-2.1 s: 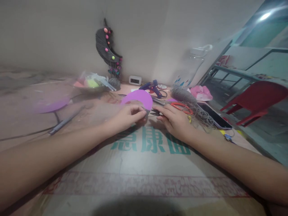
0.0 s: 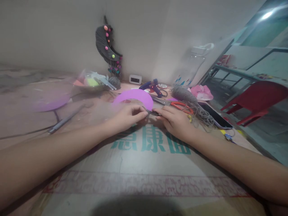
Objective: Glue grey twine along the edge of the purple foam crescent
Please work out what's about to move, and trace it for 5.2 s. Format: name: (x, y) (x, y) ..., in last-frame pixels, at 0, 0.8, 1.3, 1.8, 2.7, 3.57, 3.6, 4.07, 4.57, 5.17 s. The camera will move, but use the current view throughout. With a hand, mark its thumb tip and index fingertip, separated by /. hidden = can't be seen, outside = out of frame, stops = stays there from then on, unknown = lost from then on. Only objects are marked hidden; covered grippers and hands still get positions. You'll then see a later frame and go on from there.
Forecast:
purple foam crescent: (137, 95) (139, 96) (145, 94) (149, 104) (157, 122) (152, 142) (152, 141) (152, 135) stops
blue hot glue gun: (151, 86) (151, 86) (151, 86) (151, 86) (151, 86) (151, 86) (151, 86) (151, 86) (150, 86) (171, 78)
pink thread snips: (154, 113) (155, 112) (140, 114) (94, 117) stops
left hand: (148, 114)/(145, 121) (148, 112)/(145, 120) (145, 120)/(147, 121) unknown
right hand: (158, 117)/(153, 111) (158, 117)/(154, 108) (147, 117)/(138, 109) (113, 92)/(105, 85) (171, 116)/(161, 114) (154, 116)/(151, 119) (155, 115)/(153, 118) (168, 101)/(166, 104) (150, 93)/(152, 91) (164, 87)/(162, 91)

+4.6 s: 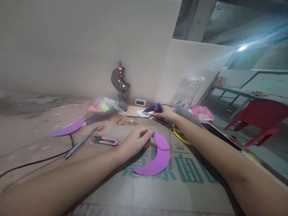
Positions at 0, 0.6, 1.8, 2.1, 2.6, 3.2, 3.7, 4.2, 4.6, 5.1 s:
blue hot glue gun: (154, 109) (173, 104) (187, 130) (183, 139) (181, 141) stops
right hand: (154, 115)/(156, 113) (167, 111)/(165, 114) (180, 136)/(179, 137) (176, 143)/(175, 144) (174, 145)/(173, 145) stops

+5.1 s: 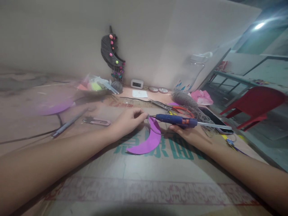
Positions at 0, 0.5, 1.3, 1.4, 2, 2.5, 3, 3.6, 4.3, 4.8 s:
purple foam crescent: (153, 140) (154, 142) (154, 140) (154, 140) (154, 141) (152, 138) (153, 143) (152, 145) (152, 150) (153, 154)
blue hot glue gun: (177, 121) (177, 119) (163, 84) (155, 83) (150, 89) stops
piece of grey twine: (148, 118) (150, 118) (149, 119) (149, 119) (149, 118) (148, 117) (151, 120) (152, 121) (153, 124) (154, 125)
left hand: (148, 114)/(144, 123) (149, 114)/(145, 123) (149, 115)/(145, 122) (149, 114)/(145, 122) (149, 115)/(145, 122) (148, 112)/(143, 121) (150, 117)/(146, 125) (149, 118)/(146, 126) (151, 122)/(147, 130) (153, 124)/(148, 131)
right hand: (169, 125)/(170, 127) (168, 124)/(168, 121) (160, 89)/(161, 89) (154, 87)/(154, 89) (164, 87)/(166, 92) (161, 134)/(154, 119) (164, 112)/(161, 111) (159, 122)/(159, 123) (158, 119)/(159, 121) (157, 120)/(158, 121)

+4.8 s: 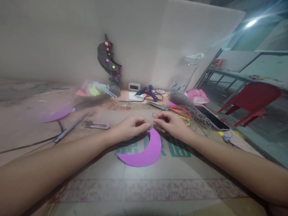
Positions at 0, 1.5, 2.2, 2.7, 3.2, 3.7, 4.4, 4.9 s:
purple foam crescent: (151, 154) (164, 144) (160, 138) (163, 144) (160, 127) (158, 117) (161, 115) (159, 105)
piece of grey twine: (152, 126) (150, 122) (149, 117) (150, 121) (147, 108) (147, 115) (144, 118) (145, 115)
left hand: (150, 125)/(146, 132) (148, 121)/(146, 126) (146, 116)/(144, 121) (149, 121)/(147, 125) (143, 110)/(140, 113) (145, 112)/(140, 122) (142, 113)/(138, 122) (143, 113)/(140, 120)
right hand: (154, 120)/(155, 122) (155, 120)/(162, 127) (156, 119)/(160, 126) (160, 118)/(155, 115) (159, 115)/(160, 119) (164, 120)/(155, 117) (163, 113)/(158, 104) (172, 106)/(172, 110)

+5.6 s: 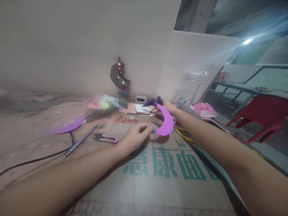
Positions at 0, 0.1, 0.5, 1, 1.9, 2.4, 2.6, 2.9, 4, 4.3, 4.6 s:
blue hot glue gun: (158, 100) (158, 99) (186, 101) (191, 134) (184, 140) (183, 140) (183, 140) (183, 141) (185, 139) stops

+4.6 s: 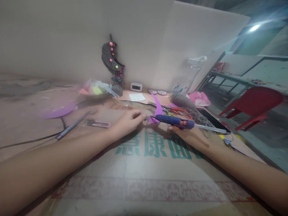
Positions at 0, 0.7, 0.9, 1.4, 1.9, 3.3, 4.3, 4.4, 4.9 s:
purple foam crescent: (159, 109) (167, 117) (167, 116) (164, 109) (159, 101) (164, 122) (165, 113) (166, 113) (161, 130)
blue hot glue gun: (176, 121) (183, 92) (157, 84) (146, 92) stops
piece of grey twine: (148, 119) (149, 122) (150, 123) (148, 117) (145, 111) (150, 124) (150, 124) (151, 124) (151, 127)
left hand: (146, 115)/(143, 123) (148, 119)/(144, 126) (148, 119)/(145, 126) (147, 115)/(143, 122) (144, 109)/(141, 117) (148, 120)/(146, 128) (149, 121)/(145, 129) (149, 121)/(145, 129) (150, 123)/(146, 130)
right hand: (167, 126)/(169, 125) (181, 94)/(177, 97) (156, 90)/(158, 92) (153, 93)/(152, 94) (158, 120)/(155, 122) (163, 118)/(159, 112) (158, 130)/(160, 131) (155, 131)/(156, 131) (161, 122)/(158, 125)

